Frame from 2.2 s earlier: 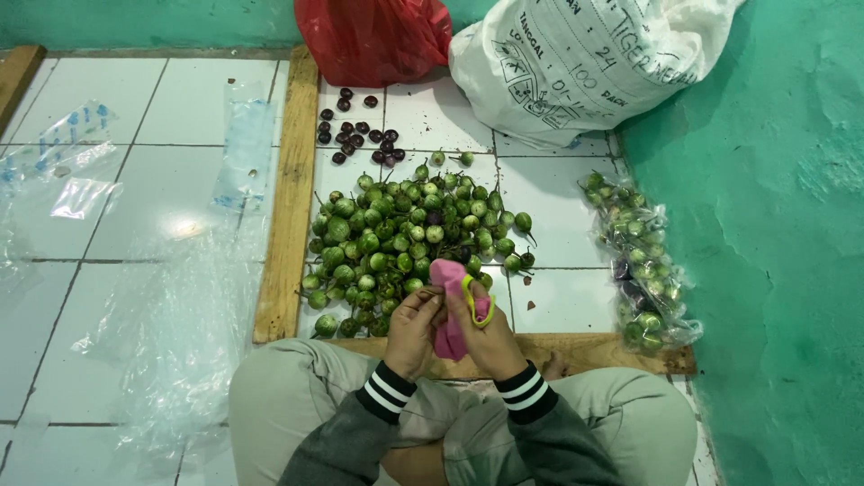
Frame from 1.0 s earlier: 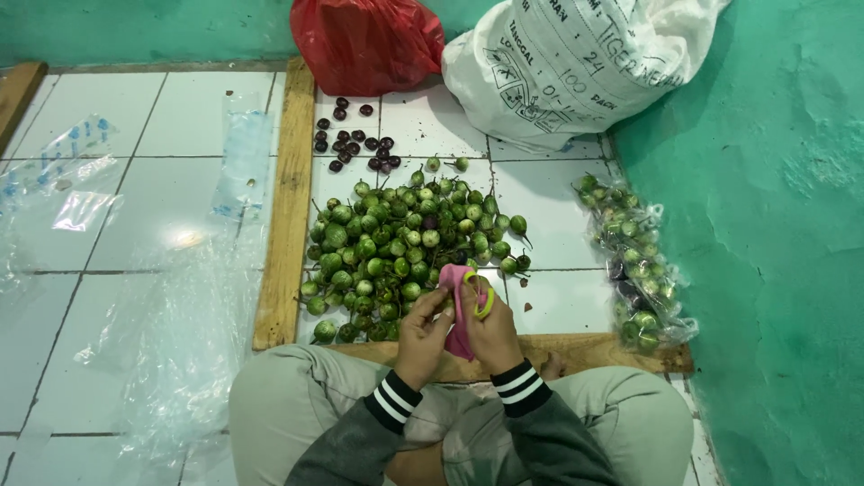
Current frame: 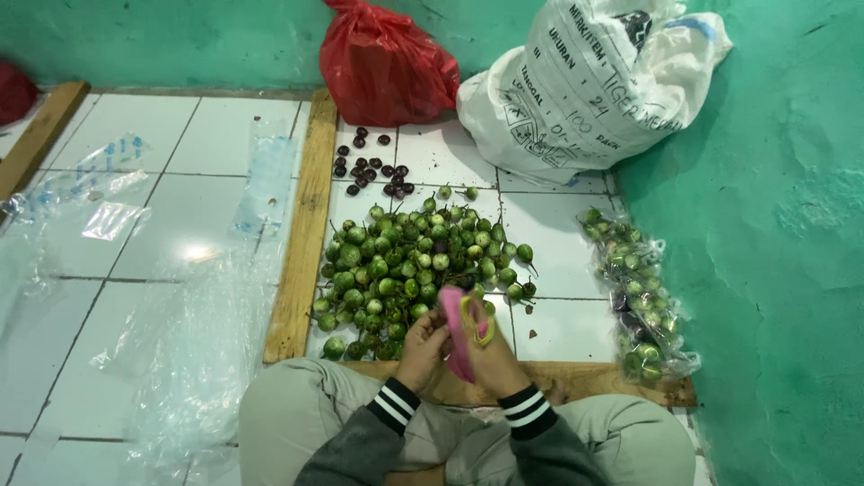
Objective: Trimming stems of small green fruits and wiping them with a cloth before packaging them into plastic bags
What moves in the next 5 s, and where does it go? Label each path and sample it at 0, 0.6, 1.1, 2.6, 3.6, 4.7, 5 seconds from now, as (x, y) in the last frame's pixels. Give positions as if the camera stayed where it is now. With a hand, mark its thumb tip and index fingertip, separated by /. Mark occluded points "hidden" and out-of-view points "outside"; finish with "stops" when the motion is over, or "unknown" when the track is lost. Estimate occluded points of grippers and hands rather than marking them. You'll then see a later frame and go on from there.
pink cloth with yellow trim: (458, 324) (464, 314) (479, 302) (471, 307) (452, 330) (537, 297) (544, 293)
left hand: (454, 325)/(449, 319) (465, 339)/(459, 327) (458, 341)/(453, 330) (464, 329)/(465, 328) (442, 330)/(442, 338) (455, 374)/(445, 383) (460, 356)/(451, 359)
right hand: (454, 311)/(441, 301) (457, 310)/(462, 299) (486, 302)/(494, 287) (456, 321)/(466, 311) (445, 345)/(451, 322) (553, 284)/(540, 302) (563, 285)/(553, 298)

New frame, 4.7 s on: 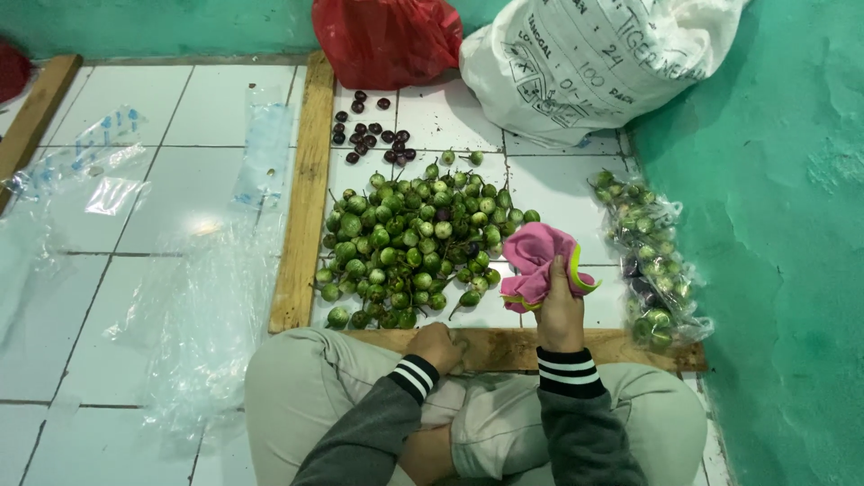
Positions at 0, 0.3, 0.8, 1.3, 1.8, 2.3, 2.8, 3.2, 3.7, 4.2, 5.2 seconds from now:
pink cloth with yellow trim: (540, 263) (548, 259) (547, 260) (497, 271) (498, 280) (491, 273) (486, 272) (501, 267) (486, 282) (493, 276) (494, 269)
left hand: (458, 342)/(447, 351) (462, 324)/(454, 328) (459, 308)/(458, 300) (480, 291)/(483, 290) (489, 297)/(489, 285) (486, 293)/(499, 276) (480, 293)/(474, 287) (487, 302)/(481, 292) (473, 285)/(478, 269) (473, 284)/(475, 275) (492, 310)/(491, 287)
right hand: (557, 250)/(544, 268) (568, 250)/(557, 264) (567, 252)/(552, 265) (486, 281)/(499, 258) (507, 269)/(498, 291) (511, 269)/(494, 285) (472, 293)/(479, 267) (493, 273)/(497, 278) (477, 276)/(470, 287) (489, 269)/(485, 294) (490, 274)/(492, 264)

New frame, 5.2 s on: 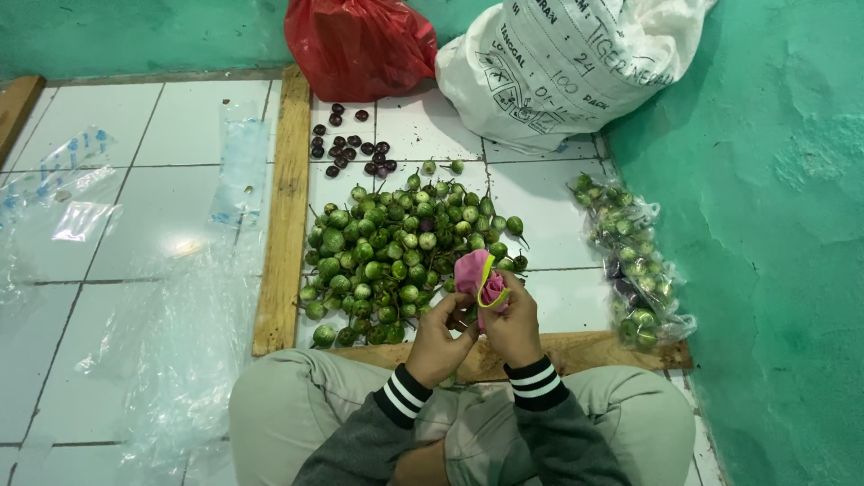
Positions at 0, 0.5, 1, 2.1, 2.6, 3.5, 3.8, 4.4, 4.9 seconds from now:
pink cloth with yellow trim: (481, 281) (471, 289) (459, 303) (492, 290) (513, 284) (515, 283) (494, 290) (498, 286) (443, 305)
small round green fruit: hidden hidden (443, 283) (419, 363) (428, 362) stops
small round green fruit: (346, 336) (346, 336) (346, 336) (346, 336) (346, 336) hidden hidden (396, 295) hidden
left hand: (480, 322)/(479, 298) (463, 301)/(461, 286) (449, 289)/(443, 282) (418, 364)/(414, 354) (424, 366)/(419, 359) (348, 318)/(339, 314) (353, 330)/(348, 335) (398, 305)/(391, 286) (443, 318)/(439, 292)
right hand: (477, 286)/(478, 276) (455, 301)/(460, 281) (454, 289)/(460, 270) (487, 278)/(493, 277) (510, 271)/(515, 269) (516, 269)/(517, 268) (493, 278)/(497, 275) (501, 275)/(499, 269) (431, 311)/(435, 284)

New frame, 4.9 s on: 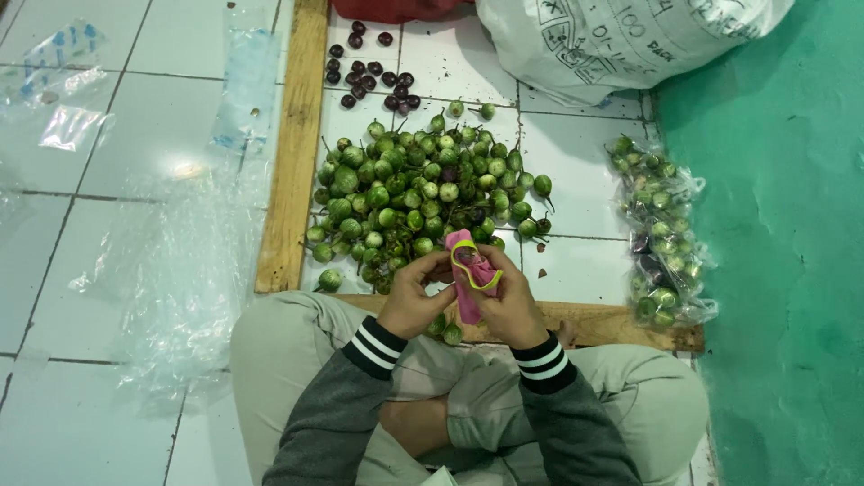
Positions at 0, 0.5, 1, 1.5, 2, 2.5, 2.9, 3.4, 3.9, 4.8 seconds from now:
left hand: (467, 284)/(465, 255) (467, 281)/(466, 255) (458, 272)/(463, 261) (448, 264)/(452, 268) (455, 269)/(461, 257) (453, 267)/(453, 251) (459, 275)/(456, 253) (464, 284)/(464, 254) (466, 281)/(467, 258) (459, 278)/(465, 264)
right hand: (455, 275)/(462, 247) (472, 262)/(464, 242) (481, 261)/(470, 270) (443, 284)/(451, 251) (475, 269)/(469, 257) (457, 276)/(454, 257) (478, 253)/(467, 244) (473, 263)/(466, 270) (474, 263)/(463, 268) (449, 267)/(456, 243)

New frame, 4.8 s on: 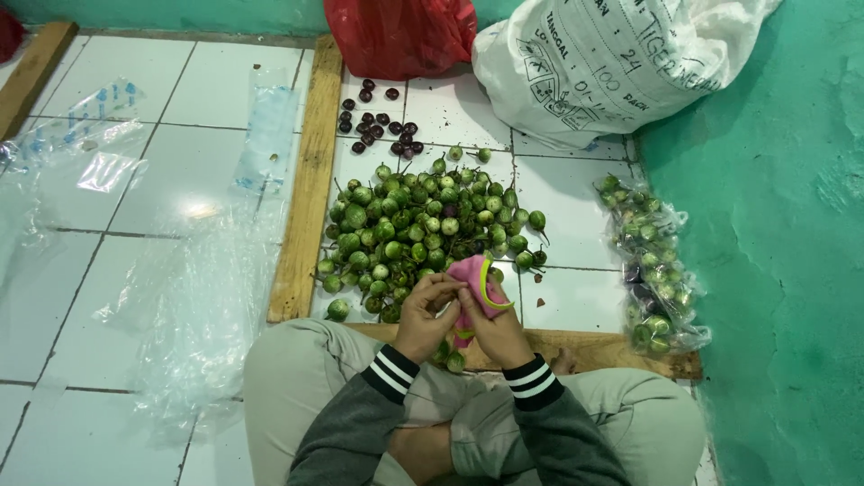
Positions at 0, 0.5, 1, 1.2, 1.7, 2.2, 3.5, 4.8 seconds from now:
pink cloth with yellow trim: (477, 286) (480, 281) (465, 299) (474, 298) (477, 297) (483, 291) (465, 302) (488, 289)
left hand: (460, 299)/(465, 285) (448, 286)/(452, 283) (453, 289)/(453, 280) (453, 288)/(449, 273) (463, 305)/(465, 287) (465, 304)/(466, 287) (452, 290)/(449, 286) (468, 305)/(465, 283)
right hand: (450, 286)/(457, 266) (471, 286)/(474, 266) (447, 310)/(450, 277) (461, 305)/(459, 280) (471, 294)/(465, 279) (468, 287)/(463, 286) (449, 317)/(458, 284) (466, 288)/(468, 288)

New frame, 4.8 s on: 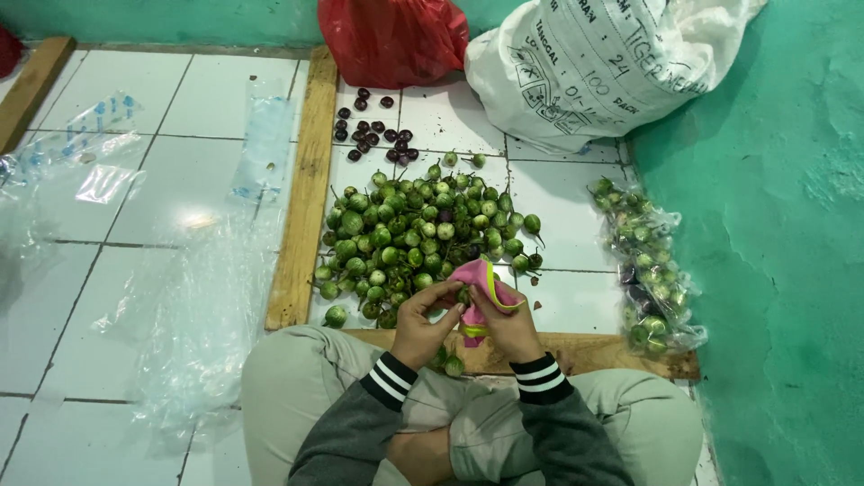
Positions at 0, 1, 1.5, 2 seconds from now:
pink cloth with yellow trim: (483, 290) (489, 286) (510, 278) (513, 275)
small round green fruit: (464, 296) (458, 311) (460, 334) (462, 342)
left hand: (464, 307)/(460, 284) (467, 314)/(461, 301) (465, 343)/(467, 328) (463, 356)/(461, 347)
right hand: (461, 289)/(464, 290) (473, 291)/(483, 281) (499, 276)/(506, 268) (490, 285)/(510, 264)

